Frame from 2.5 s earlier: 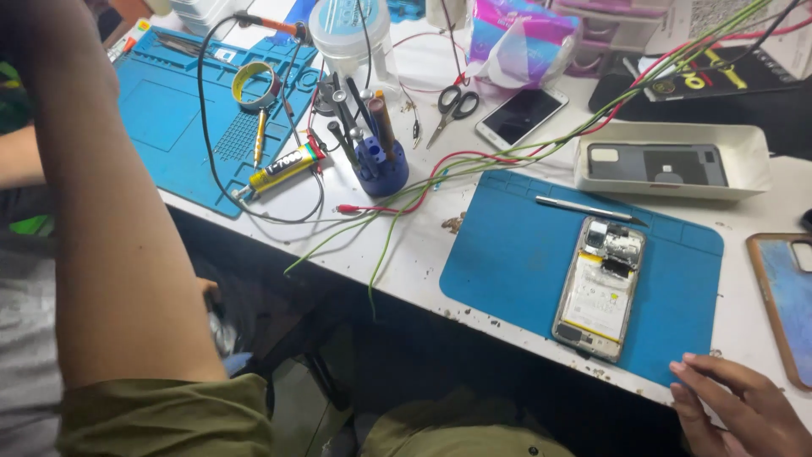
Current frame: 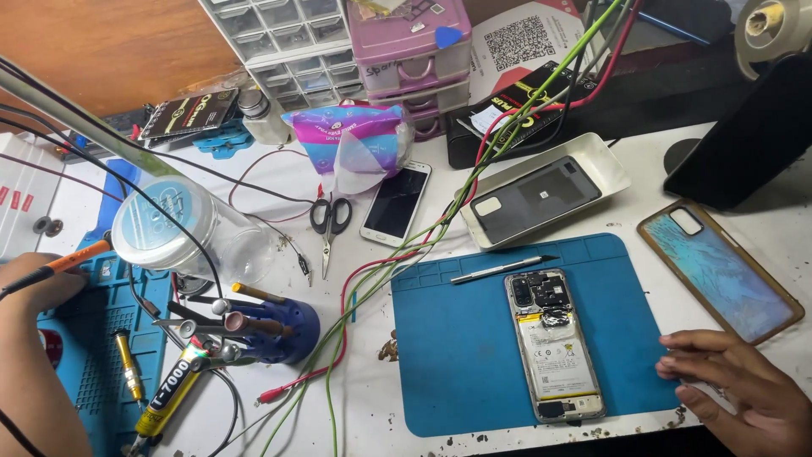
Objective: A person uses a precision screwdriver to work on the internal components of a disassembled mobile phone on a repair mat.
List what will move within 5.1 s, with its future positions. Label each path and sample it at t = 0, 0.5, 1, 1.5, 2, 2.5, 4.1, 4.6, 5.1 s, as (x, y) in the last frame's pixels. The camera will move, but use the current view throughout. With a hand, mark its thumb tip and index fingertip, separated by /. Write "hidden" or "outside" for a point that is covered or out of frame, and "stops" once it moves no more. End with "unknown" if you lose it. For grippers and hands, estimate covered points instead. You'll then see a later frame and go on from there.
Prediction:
right hand: (683, 394)/(661, 358) (681, 394)/(660, 358) (691, 409)/(665, 369) (695, 418)/(666, 379) (697, 421)/(667, 381) (688, 407)/(656, 371) (685, 405)/(656, 368) (686, 407)/(657, 369) (703, 412)/(671, 376)

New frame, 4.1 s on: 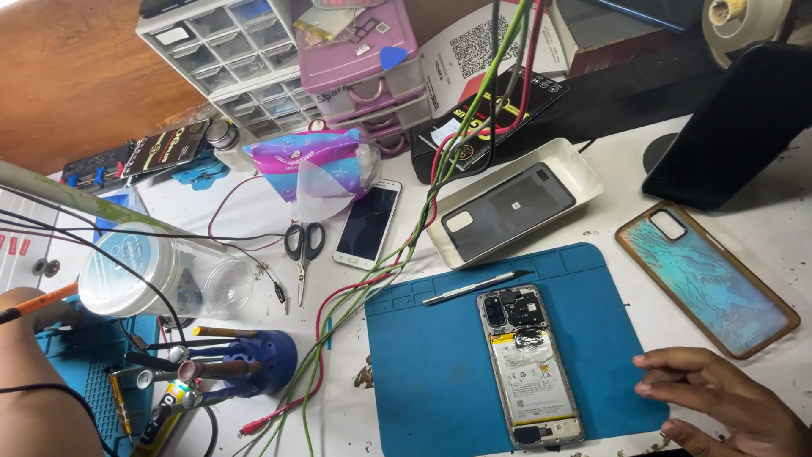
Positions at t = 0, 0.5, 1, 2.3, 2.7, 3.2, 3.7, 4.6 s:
right hand: (670, 425)/(638, 386) (678, 423)/(645, 383) (685, 436)/(651, 397) (684, 435)/(650, 399) (686, 429)/(651, 391) (689, 426)/(652, 392) (688, 428)/(651, 391) (689, 439)/(656, 397)

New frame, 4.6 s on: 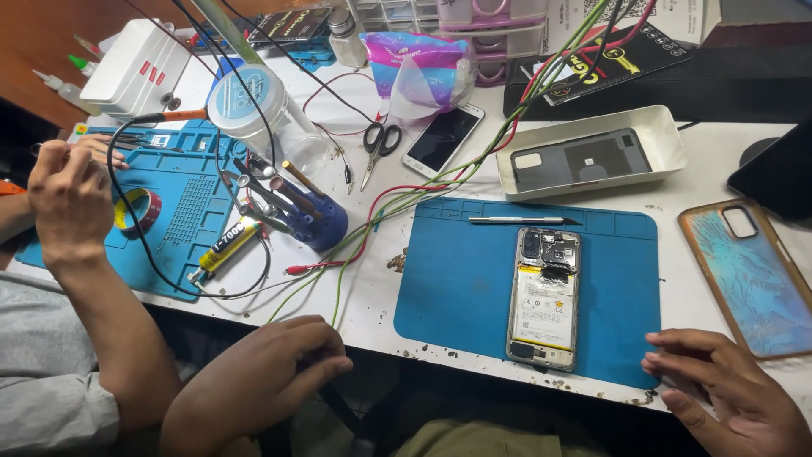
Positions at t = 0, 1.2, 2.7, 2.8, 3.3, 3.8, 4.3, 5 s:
left hand: (350, 368)/(339, 366) (210, 259)/(224, 226) (458, 196)/(467, 196) (458, 196)/(465, 197) (456, 198)/(462, 199) (288, 275)/(279, 294) (187, 169)/(186, 165) (205, 197)/(206, 202)
right hand: (667, 396)/(650, 355) (665, 395)/(645, 357) (654, 401)/(632, 360) stops

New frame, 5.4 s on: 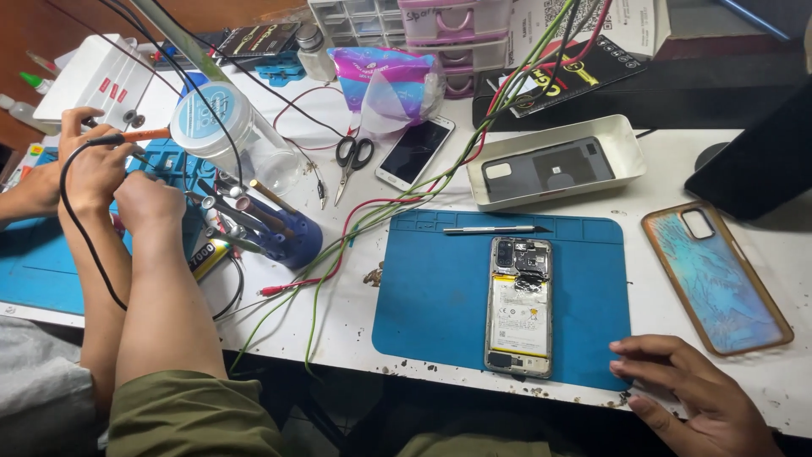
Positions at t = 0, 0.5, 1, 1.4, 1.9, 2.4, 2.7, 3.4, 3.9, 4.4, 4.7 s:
left hand: (161, 193)/(161, 195) (107, 137)/(110, 125) (112, 133)/(117, 133) (157, 175)/(158, 180) (115, 199)/(128, 158) (109, 197)/(129, 199) (109, 199)/(127, 209) (405, 201)/(395, 239) (455, 200)/(436, 214) (429, 186)/(434, 209) (415, 173)/(440, 187)

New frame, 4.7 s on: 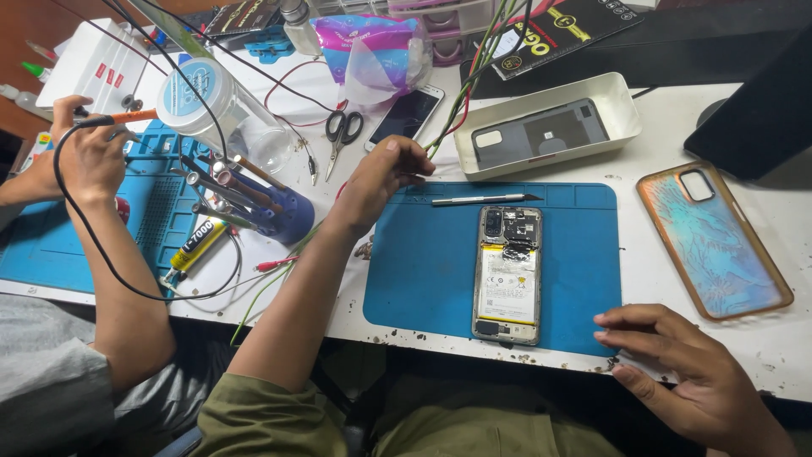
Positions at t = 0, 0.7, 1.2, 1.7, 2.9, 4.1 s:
left hand: (395, 143)/(423, 157) (386, 191)/(399, 119) (201, 263)/(231, 242) (101, 235)/(110, 190) (173, 217)/(201, 249) (434, 175)/(422, 192)

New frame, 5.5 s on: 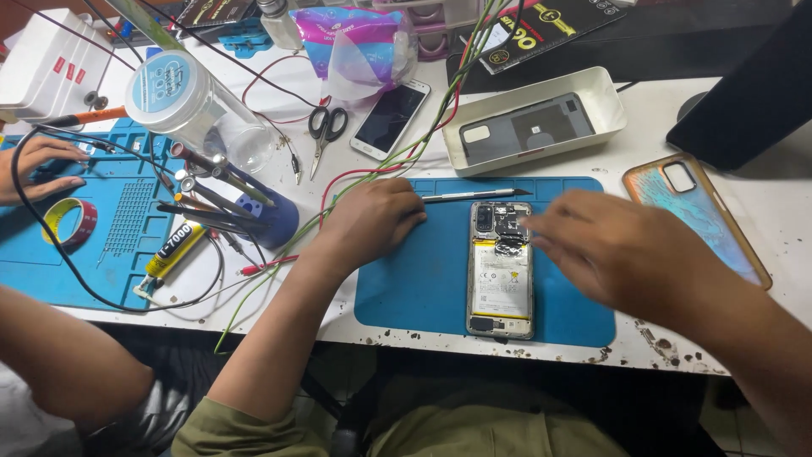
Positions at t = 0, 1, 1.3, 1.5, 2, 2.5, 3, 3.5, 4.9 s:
silver craft knife: (476, 196) (562, 203) (577, 207) (564, 205) (594, 213) stops
left hand: (423, 215)/(419, 215) (402, 203)/(399, 209) (376, 188)/(394, 191) (390, 192)/(396, 196) (232, 318)/(242, 313) (86, 277)/(79, 238) (42, 237)/(59, 244) (102, 244)/(137, 276) (427, 160)/(406, 191)
right hand: (545, 245)/(525, 222) (567, 216)/(591, 220) (571, 221)/(576, 195) (569, 243)/(576, 219) (568, 330)/(560, 298) (574, 310)/(572, 294) (575, 309)/(573, 293) (574, 310)/(571, 297) (568, 317)/(566, 303)

